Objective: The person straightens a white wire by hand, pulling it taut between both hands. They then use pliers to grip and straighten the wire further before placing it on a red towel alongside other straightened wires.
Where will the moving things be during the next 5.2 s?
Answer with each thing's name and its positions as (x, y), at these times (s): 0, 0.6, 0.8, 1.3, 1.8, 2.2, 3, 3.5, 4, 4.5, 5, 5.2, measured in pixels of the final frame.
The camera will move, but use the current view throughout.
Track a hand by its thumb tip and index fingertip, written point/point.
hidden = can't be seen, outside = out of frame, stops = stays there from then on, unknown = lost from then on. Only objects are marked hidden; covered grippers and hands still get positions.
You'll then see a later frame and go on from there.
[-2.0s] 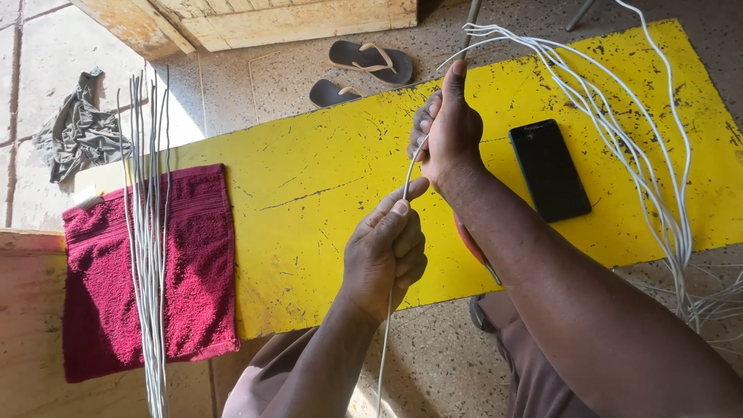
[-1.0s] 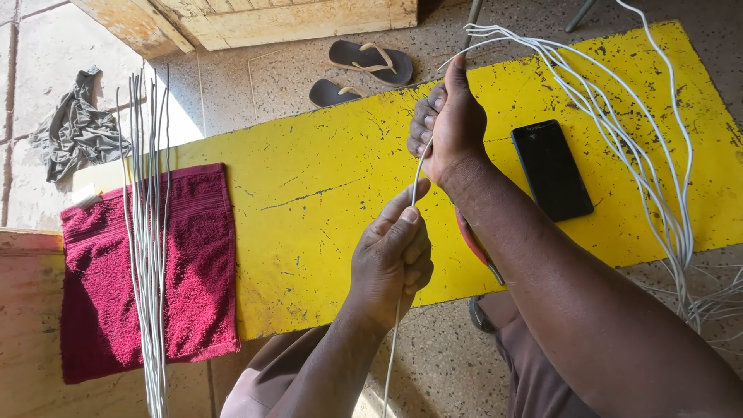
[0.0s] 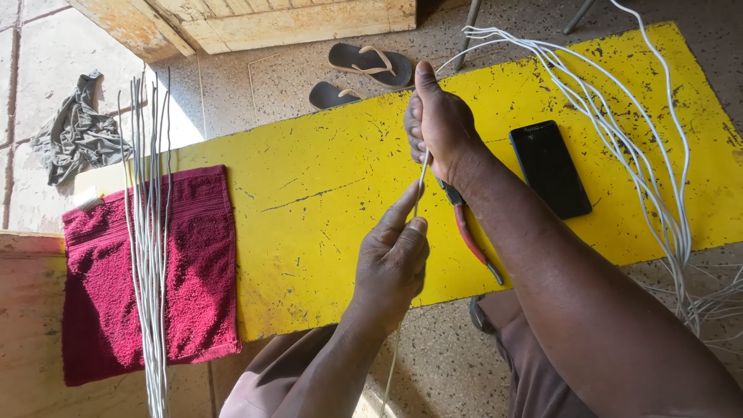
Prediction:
white wire: (406, 279) (413, 279) (411, 279) (413, 277) (422, 282) (421, 281) (383, 274) (388, 275) (384, 276) (395, 275) (393, 276) (382, 267)
left hand: (421, 225)/(421, 186) (427, 224)/(424, 185) (425, 221)/(421, 182) (428, 224)/(431, 192) (436, 228)/(431, 195) (435, 231)/(432, 196) (395, 206)/(411, 184) (396, 210)/(411, 177) (399, 209)/(415, 183) (400, 211)/(438, 228) (404, 217)/(423, 196) (391, 199)/(411, 176)
right hand: (424, 59)/(420, 116) (442, 58)/(423, 118) (456, 55)/(434, 113) (431, 70)/(421, 111) (414, 72)/(421, 117) (407, 74)/(414, 118) (419, 70)/(406, 123) (431, 82)/(408, 128) (439, 71)/(427, 127) (468, 51)/(443, 102) (460, 56)/(437, 111) (434, 68)/(416, 121)

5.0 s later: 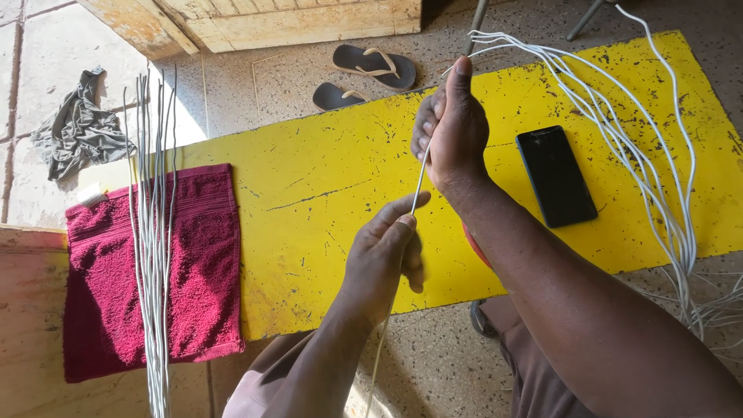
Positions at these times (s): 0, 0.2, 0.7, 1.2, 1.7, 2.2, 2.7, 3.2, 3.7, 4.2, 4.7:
white wire: (397, 279) (387, 270) (392, 273) (403, 278) (371, 270) (383, 273) (386, 273) (381, 271) (376, 271) (377, 274) (384, 273)
left hand: (409, 220)/(429, 199) (398, 202)/(417, 179) (406, 211)/(413, 183) (420, 225)/(424, 191) (379, 202)/(401, 176) (401, 209)/(422, 196) (394, 214)/(411, 202) (384, 200)/(407, 185) (386, 202)/(406, 183) (389, 207)/(408, 188) (398, 212)/(418, 204)
right hand: (470, 62)/(444, 116) (442, 72)/(423, 125) (426, 82)/(413, 144) (405, 95)/(411, 145) (399, 93)/(395, 143) (392, 95)/(395, 156) (398, 95)/(390, 145) (398, 100)/(387, 141) (390, 118)/(384, 163) (385, 123)/(391, 161) (376, 122)/(389, 175)

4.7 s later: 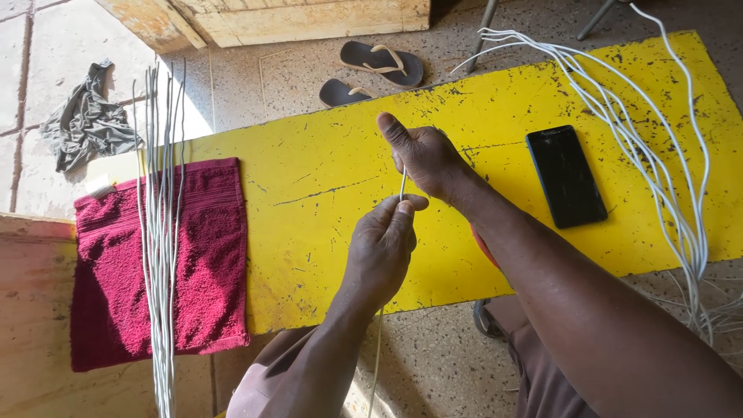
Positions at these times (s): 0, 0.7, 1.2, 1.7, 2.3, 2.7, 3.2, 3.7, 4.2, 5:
white wire: (389, 269) (377, 268) (357, 267) (356, 266) (359, 267) (372, 267) (375, 267) (389, 274) (389, 267) (393, 274)
red-handled pliers: (479, 242) (479, 242) (479, 242) (472, 217) (467, 213) stops
left hand: (405, 209)/(425, 201) (379, 198)/(406, 194) (362, 192)/(383, 187) (367, 193)/(392, 190) (366, 195)/(392, 196) (382, 194)/(409, 196) (387, 196)/(414, 200) (408, 206)/(434, 214) (402, 201)/(426, 202) (408, 203)/(431, 197)
right hand: (385, 117)/(397, 171) (385, 119)/(393, 167) (471, 213)/(502, 188) (452, 223)/(475, 225) (492, 181)/(517, 202) (537, 186)/(593, 163) (540, 183)/(590, 151) (444, 145)/(426, 189) (415, 113)/(402, 169) (414, 107)/(406, 164)

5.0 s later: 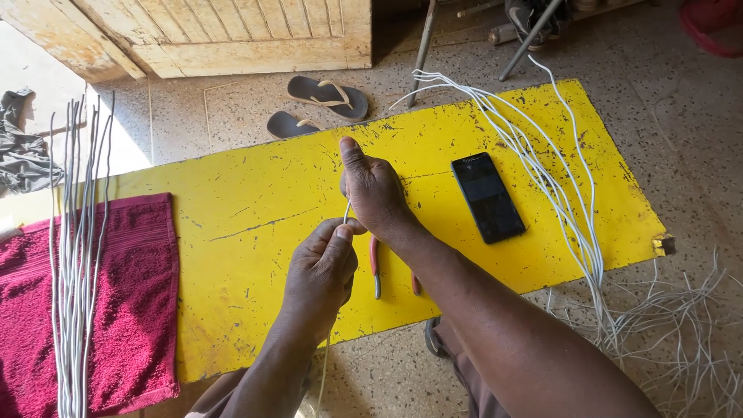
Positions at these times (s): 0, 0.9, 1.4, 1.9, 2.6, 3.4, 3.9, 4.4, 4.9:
white wire: (334, 302) (334, 304) (331, 306) (309, 306) (302, 313) (296, 303) (273, 308) (278, 308) (280, 308)
red-handled pliers: (381, 250) (381, 250) (381, 250) (381, 250) (362, 235) (301, 256) (315, 244) (336, 228) (328, 230)
left hand: (347, 230)/(368, 223) (345, 233)/(366, 226) (339, 239)/(358, 235) (324, 238)/(343, 222) (309, 230)/(330, 234) (285, 224)/(307, 234) (273, 217)/(290, 233) (287, 227)/(309, 236) (292, 231)/(306, 220)
right hand: (347, 140)/(343, 192) (349, 147)/(348, 192) (329, 197)/(332, 191) (385, 174)/(401, 188) (383, 227)/(388, 222) (334, 257)/(337, 236) (327, 248)/(333, 273) (350, 236)/(356, 236) (348, 236)/(356, 246)

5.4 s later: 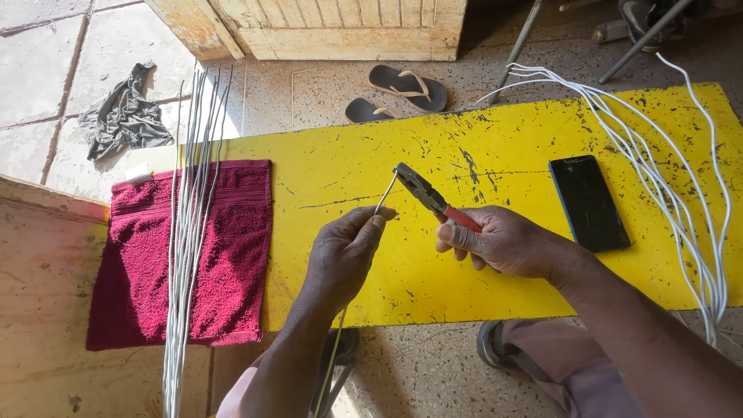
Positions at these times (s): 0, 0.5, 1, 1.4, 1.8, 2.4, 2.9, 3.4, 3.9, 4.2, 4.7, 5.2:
white wire: (352, 284) (354, 285) (360, 287) (368, 291) (371, 296) (375, 295) (367, 292) (362, 292) (363, 291) (363, 290) (360, 290) (367, 290)
left hand: (378, 218)/(390, 205) (379, 217)/(401, 213) (382, 223)/(400, 210) (387, 229)/(406, 209) (391, 241)/(404, 216) (392, 240)/(414, 224) (378, 206)/(390, 239) (376, 204)/(382, 239) (372, 203)/(383, 237) (374, 203)/(383, 236) (373, 200)/(379, 235) (382, 204)/(388, 239)
right hand: (441, 224)/(442, 245) (443, 227)/(435, 242) (443, 219)/(448, 248) (445, 217)/(451, 245) (454, 218)/(461, 251) (451, 218)/(469, 253) (443, 221)/(449, 256) (437, 218)/(449, 241) (437, 223)/(443, 251) (434, 223)/(441, 248) (431, 216)/(446, 239) (440, 216)/(446, 236)

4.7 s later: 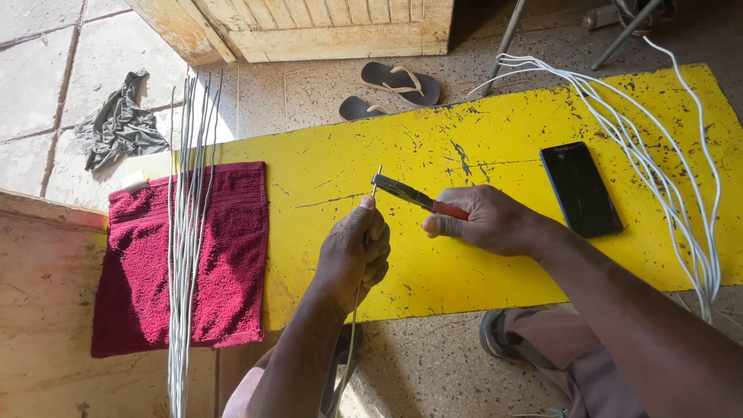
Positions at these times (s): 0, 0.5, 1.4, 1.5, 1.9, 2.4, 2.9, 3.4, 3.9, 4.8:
red-handled pliers: (431, 206) (442, 198) (448, 194) (450, 197) (451, 202) (431, 219) (427, 211) (425, 207) (429, 211) (436, 199)
left hand: (367, 198)/(374, 233) (376, 201)/(384, 236) (376, 204)/(384, 248) (378, 206)/(390, 246) (377, 210)/(402, 223) (366, 209)/(390, 217) (364, 215)/(390, 209) (365, 219)/(387, 207) (369, 219)/(389, 203) (373, 226)/(392, 201)
right hand: (425, 211)/(442, 233) (435, 210)/(442, 230) (444, 205)/(456, 220) (442, 209)/(455, 227) (442, 215)/(452, 239) (434, 228)/(442, 244) (424, 222)/(438, 241) (421, 218)/(443, 231) (426, 220)/(442, 239) (435, 208)/(448, 221)

